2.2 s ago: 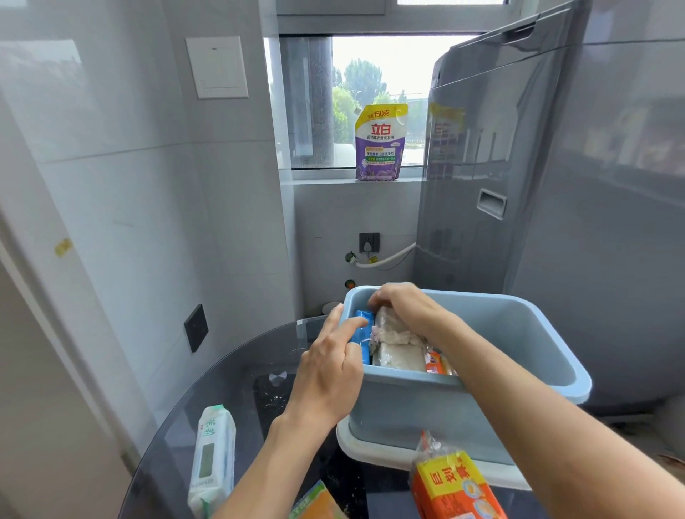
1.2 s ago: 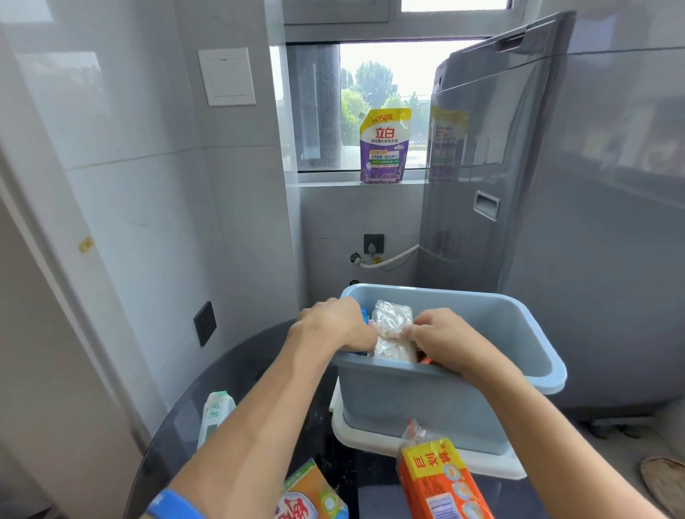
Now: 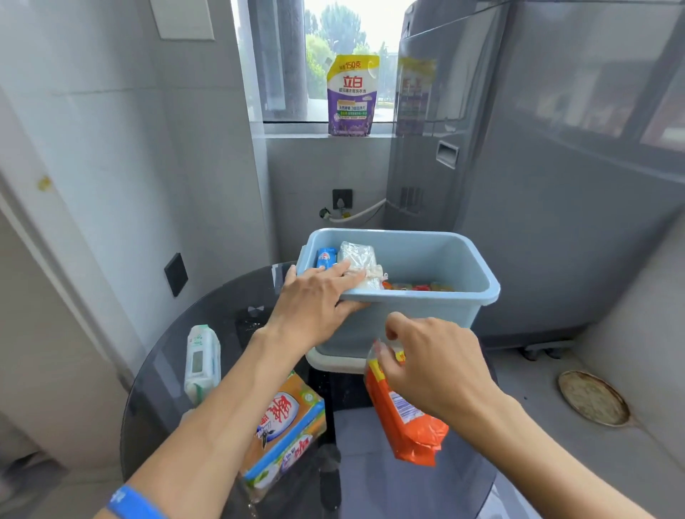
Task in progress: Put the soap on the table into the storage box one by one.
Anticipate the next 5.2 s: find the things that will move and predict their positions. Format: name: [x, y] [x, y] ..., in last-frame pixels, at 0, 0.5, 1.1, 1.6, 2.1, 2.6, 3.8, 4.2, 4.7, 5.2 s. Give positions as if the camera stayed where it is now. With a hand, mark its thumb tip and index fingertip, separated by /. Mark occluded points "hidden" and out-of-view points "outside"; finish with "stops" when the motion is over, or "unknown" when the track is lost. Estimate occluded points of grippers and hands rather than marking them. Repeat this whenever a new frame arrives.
orange and yellow soap pack: [402, 409] [410, 368] [380, 282] [378, 276] stops
orange, green and blue soap pack: [280, 430] [280, 430] [280, 430] [280, 430] [277, 435] [359, 387] [415, 272] stops
white and green soap pack: [202, 363] [202, 363] [202, 363] [202, 363] [202, 363] [202, 363] [202, 363] [202, 363] [202, 363] [256, 233]
left hand: [361, 297]/[360, 266] [356, 306]/[348, 277] [354, 303]/[344, 285] [353, 301]/[343, 278] [338, 308]/[339, 276] [341, 310]/[341, 280] [382, 314]/[368, 292] [381, 314]/[370, 290] [244, 322]/[215, 298] [267, 258]/[251, 222]
right hand: [382, 348]/[399, 347] [402, 344]/[402, 309] [372, 269]/[386, 265] [368, 273]/[398, 262] [285, 445]/[261, 400] [356, 404]/[368, 364] [378, 258]/[406, 254] [495, 213]/[463, 226] [314, 312]/[313, 310] [397, 245]/[390, 227]

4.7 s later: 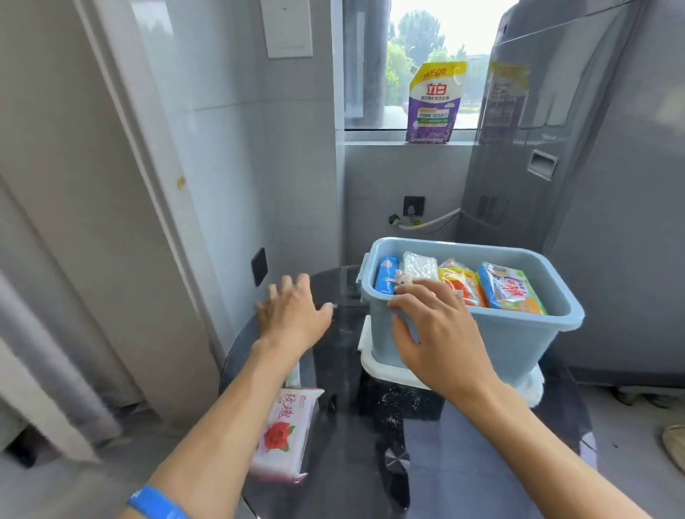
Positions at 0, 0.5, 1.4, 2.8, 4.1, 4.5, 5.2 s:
white and green soap pack: [292, 375] [357, 233] [483, 264] [469, 264] stops
pink rose soap pack: [284, 432] [284, 432] [284, 432] [284, 432] [548, 274] [538, 251] [532, 270]
left hand: [326, 317]/[301, 291] [356, 260]/[345, 225] [458, 263]/[461, 262] [340, 349]/[318, 338] [495, 251]/[487, 257] [501, 334]/[493, 320] [504, 327]/[486, 317]
right hand: [397, 315]/[396, 314] [487, 257]/[481, 238] [504, 265]/[486, 270] [493, 300]/[492, 315] [556, 267]/[572, 255] [546, 256]/[552, 251] [534, 282]/[538, 279]

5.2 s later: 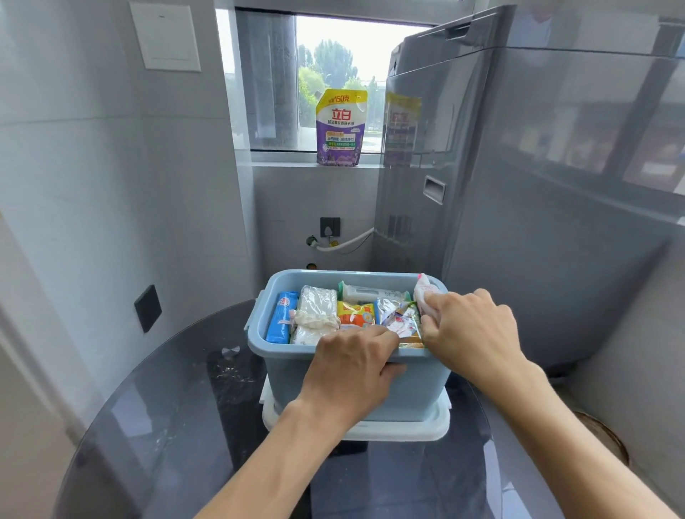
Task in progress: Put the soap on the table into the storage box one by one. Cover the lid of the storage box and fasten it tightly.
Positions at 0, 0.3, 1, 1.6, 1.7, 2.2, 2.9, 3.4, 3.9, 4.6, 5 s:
pink rose soap pack: [427, 300] [426, 305] [432, 318] [432, 318] [432, 318] [432, 318] [432, 318] [432, 318] [432, 318] [432, 318] hidden
light blue storage box: [351, 351] [351, 351] [351, 351] [360, 352] [359, 352] [275, 357] [242, 378] [240, 376] [223, 371] [252, 401] [252, 401]
white lid with handle: [362, 429] [362, 429] [362, 429] [362, 429] [362, 429] [362, 429] [371, 386] [374, 381] [385, 353] [404, 267] [288, 311]
left hand: [405, 365]/[387, 356] [404, 367]/[389, 355] [402, 367]/[393, 349] [272, 341]/[279, 327] [270, 346]/[278, 325] [164, 366]/[172, 329] [356, 379]/[334, 353] [349, 362]/[328, 359] [333, 334]/[308, 346] [346, 329]/[335, 296] [176, 328]/[170, 319]
right hand: [429, 312]/[434, 307] [418, 323]/[424, 312] [437, 334]/[450, 370] [441, 345]/[434, 331] [442, 346]/[434, 323] [366, 346]/[356, 311] [409, 363]/[424, 362] [412, 386]/[432, 389] [455, 349]/[460, 333] [470, 313]/[471, 305] [379, 304]/[379, 297]

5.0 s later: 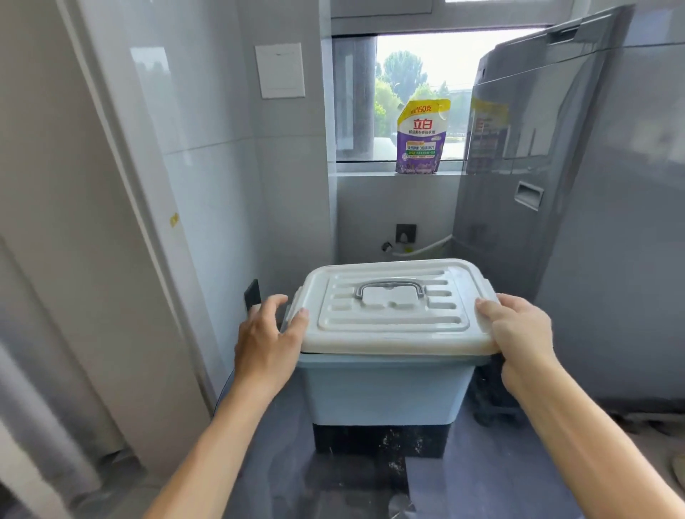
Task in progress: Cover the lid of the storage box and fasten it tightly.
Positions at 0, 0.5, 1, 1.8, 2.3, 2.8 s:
white lid with handle: [392, 303] [384, 318] [400, 308] stops
left hand: [303, 309]/[296, 302] [295, 315]/[289, 324] [319, 301]/[308, 308] [318, 301]/[304, 307] [314, 299]/[307, 284] [318, 311]/[312, 302]
right hand: [476, 303]/[476, 296] [464, 318]/[461, 313] [473, 310]/[475, 326] [484, 306]/[485, 317] [483, 306]/[485, 316] [486, 315]/[476, 310]

